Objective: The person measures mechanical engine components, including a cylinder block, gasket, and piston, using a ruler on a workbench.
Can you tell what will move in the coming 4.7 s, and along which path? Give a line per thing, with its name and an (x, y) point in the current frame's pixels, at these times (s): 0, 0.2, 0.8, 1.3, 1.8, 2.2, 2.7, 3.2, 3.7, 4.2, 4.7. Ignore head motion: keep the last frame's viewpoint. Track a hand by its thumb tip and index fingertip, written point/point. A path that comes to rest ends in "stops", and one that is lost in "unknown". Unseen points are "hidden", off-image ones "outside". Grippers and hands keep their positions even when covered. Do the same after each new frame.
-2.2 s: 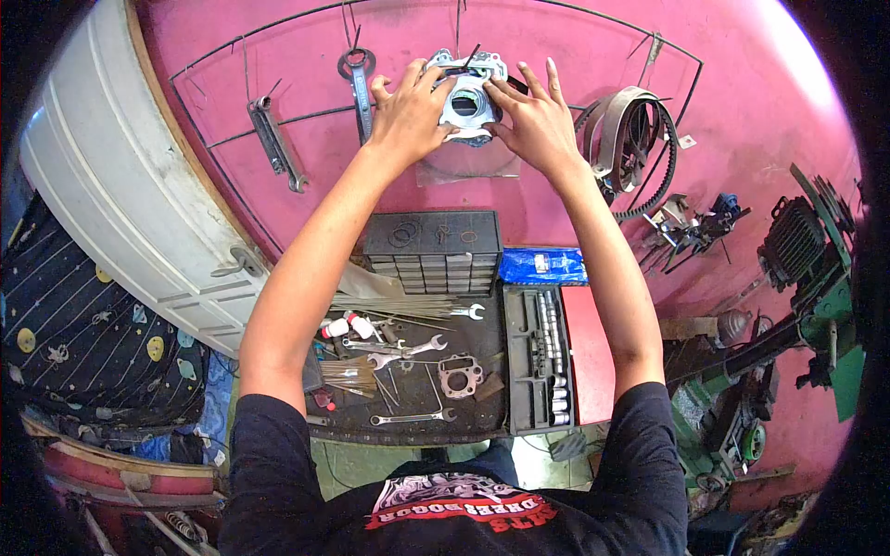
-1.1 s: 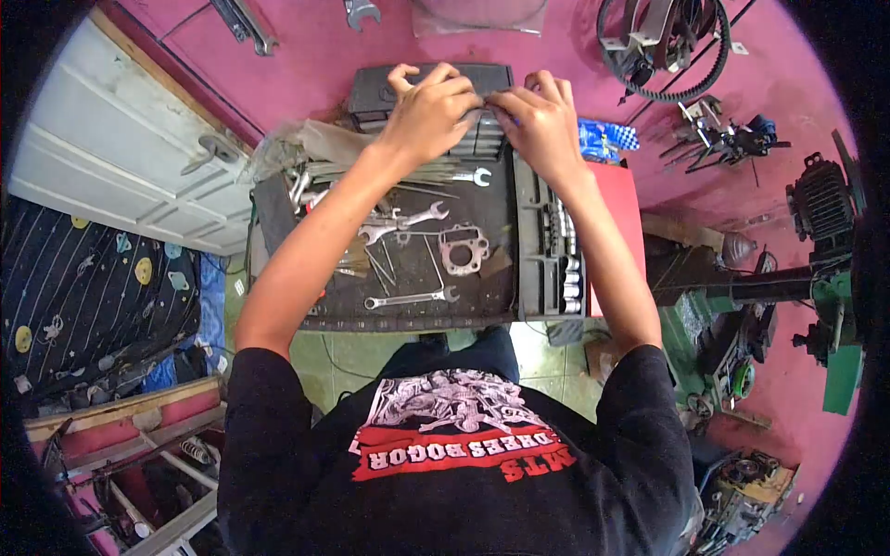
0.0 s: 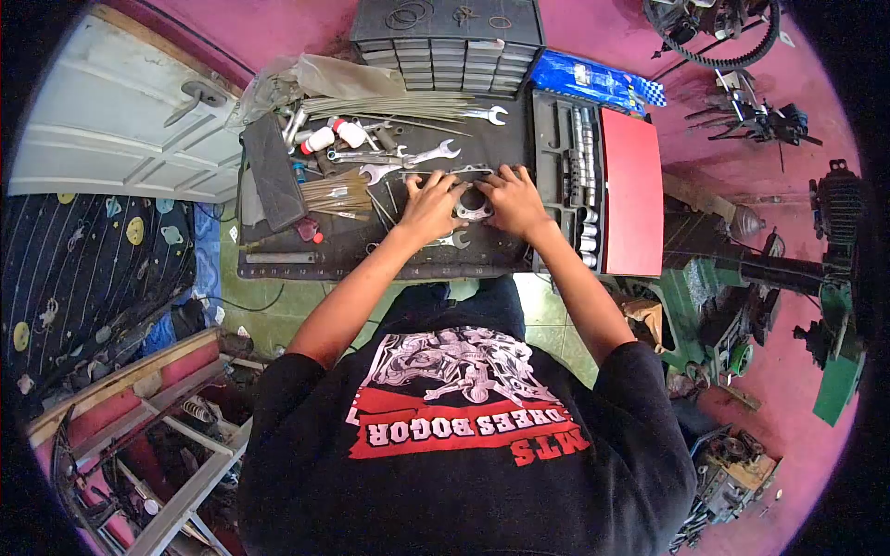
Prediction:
silver metal cylinder gasket: (471, 197) (473, 198) (472, 193) (476, 179) (493, 100) (511, 17) outside hidden hidden hidden hidden
left hand: (462, 226)/(465, 188) (462, 226)/(465, 186) (462, 224)/(466, 181) (464, 209)/(469, 167) (468, 138)/(480, 89) (470, 66)/(489, 9) outside unknown
right hand: (492, 218)/(480, 186) (492, 217)/(480, 186) (492, 218)/(476, 179) (497, 200)/(484, 166) (513, 135)/(503, 88) (533, 65)/(521, 8) (555, 4)/outside unknown

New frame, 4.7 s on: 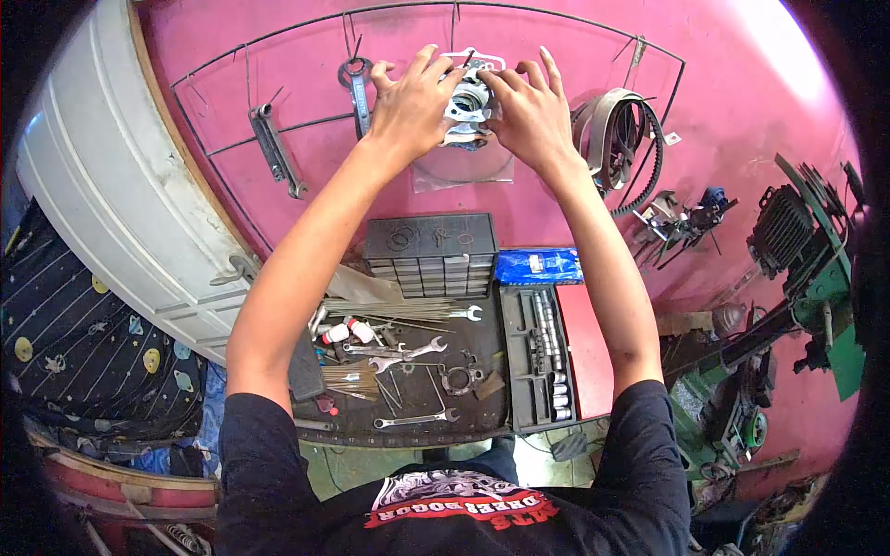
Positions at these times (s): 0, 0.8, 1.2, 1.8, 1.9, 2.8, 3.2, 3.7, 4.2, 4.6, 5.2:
silver metal cylinder gasket: (470, 97) (463, 106) (462, 109) (460, 109) (459, 116) hidden hidden hidden hidden hidden hidden
left hand: (440, 111)/(460, 71) (445, 130)/(456, 85) (444, 131)/(454, 92) (451, 124)/(454, 95) (435, 129)/(450, 96) (448, 221)/(450, 205) (449, 331)/(449, 323) (454, 394)/(453, 367) stops
right hand: (495, 114)/(482, 71) (489, 125)/(475, 82) (485, 122)/(473, 88) (478, 125)/(470, 91) (479, 132)/(475, 86) (471, 220)/(466, 207) (464, 343)/(463, 332) (473, 395)/(465, 363) stops

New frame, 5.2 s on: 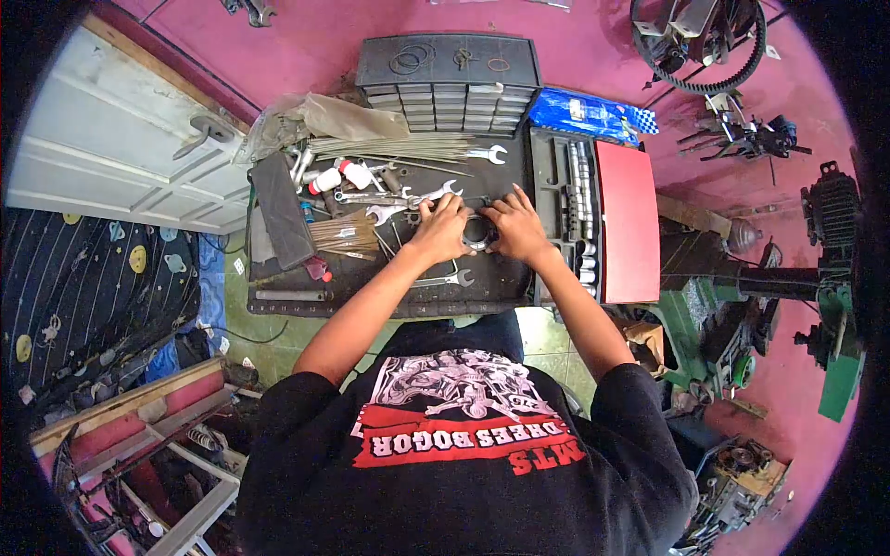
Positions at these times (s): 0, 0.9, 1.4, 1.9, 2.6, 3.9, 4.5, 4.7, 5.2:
dark gray cylinder gasket: (477, 228) (489, 178) (502, 118) (516, 52) outside outside outside outside outside
left hand: (468, 256)/(468, 214) (479, 208)/(482, 161) (487, 155)/(495, 98) (491, 93)/(507, 29) outside unknown
right hand: (494, 249)/(486, 214) (509, 202)/(501, 159) (527, 148)/(516, 97) (540, 91)/(537, 29) (583, 4)/outside unknown

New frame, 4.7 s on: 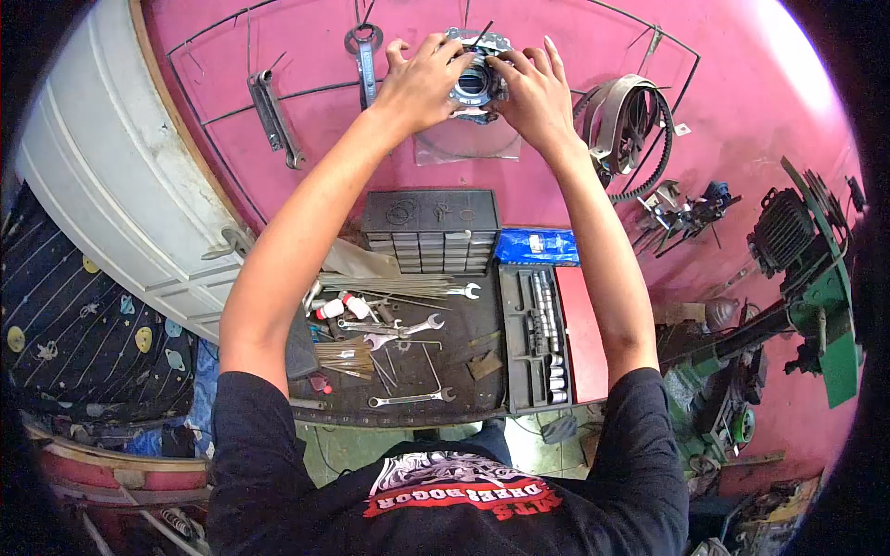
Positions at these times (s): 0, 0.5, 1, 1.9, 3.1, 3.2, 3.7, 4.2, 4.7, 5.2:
left hand: (455, 102)/(470, 56) (454, 108)/(469, 63) (453, 105)/(468, 65) (442, 239)/(442, 228) (448, 397)/(447, 391) (449, 398)/(444, 394) (428, 390)/(428, 389) (424, 398)/(425, 395) (428, 389)/(429, 385) (426, 370)/(431, 367)
right hand: (500, 99)/(491, 58) (498, 105)/(487, 62) (490, 109)/(488, 65) (460, 242)/(459, 223) (460, 392)/(455, 384) (461, 392)/(455, 386) (455, 385)/(451, 379) (447, 389)/(439, 387) (445, 388)/(443, 384) (443, 385)/(445, 376)

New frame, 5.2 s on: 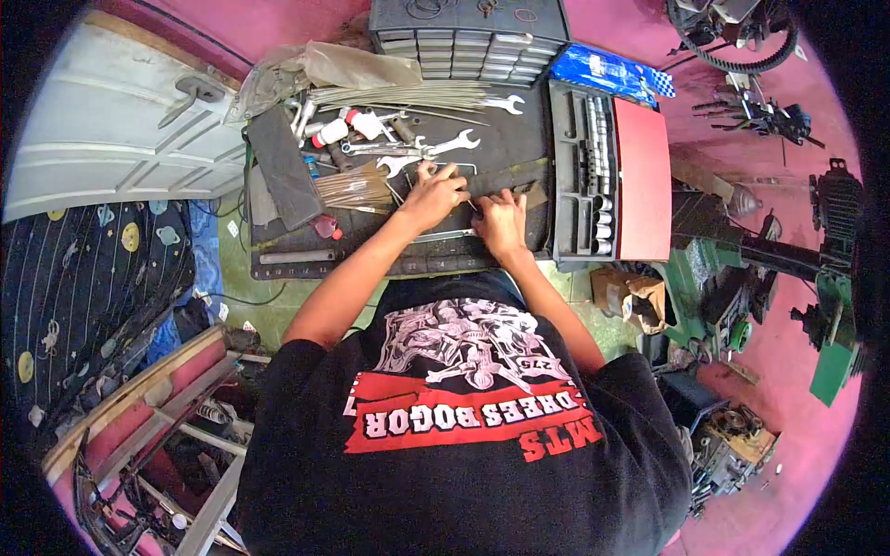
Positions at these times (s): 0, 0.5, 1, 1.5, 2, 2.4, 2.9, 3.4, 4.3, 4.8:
single thin metal rod: (471, 204) (460, 194) (387, 165) (374, 162) hidden hidden hidden hidden hidden hidden
left hand: (457, 201)/(462, 196) (441, 195)/(448, 190) (366, 172)/(374, 167) (355, 166)/(359, 166) (321, 194)/(323, 186) (328, 156)/(333, 144) (355, 108)/(357, 102) (354, 106)/(352, 84) (356, 108)/(361, 88) (352, 106)/(357, 95)
right hand: (477, 219)/(480, 209) (472, 208)/(472, 194) (405, 177)/(399, 166) (391, 167)/(387, 164) (371, 179)/(367, 169) (359, 142)/(355, 132) (423, 115)/(424, 84) (429, 111)/(429, 84) (427, 93)/(428, 92) (431, 95)/(431, 93)

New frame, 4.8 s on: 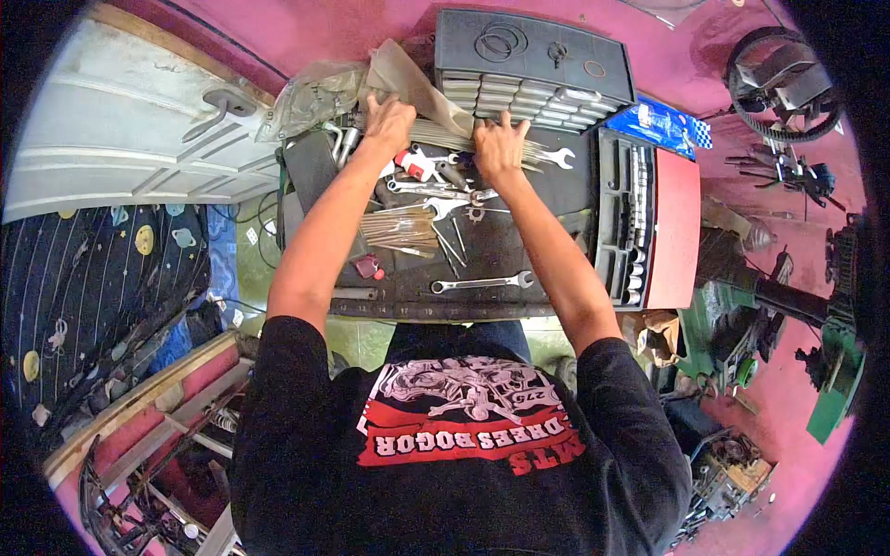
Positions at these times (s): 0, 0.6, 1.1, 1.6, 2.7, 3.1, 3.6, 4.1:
bundle of long metal rods: (444, 135) (449, 138) (449, 139) (450, 138) (519, 160) (574, 166) (572, 168) (582, 180)
left hand: (398, 137)/(403, 126) (403, 146)/(405, 129) (404, 130)/(412, 129) (404, 132)/(416, 125) (477, 163)/(480, 161) (547, 184)/(551, 171) (555, 199)/(549, 186) (576, 201)/(572, 188)
right hand: (482, 136)/(482, 132) (490, 153)/(490, 148) (487, 157)/(489, 136) (494, 156)/(494, 145) (564, 189)/(568, 171) (639, 169)/(642, 169) (619, 174)/(626, 162) (614, 181)/(626, 169)

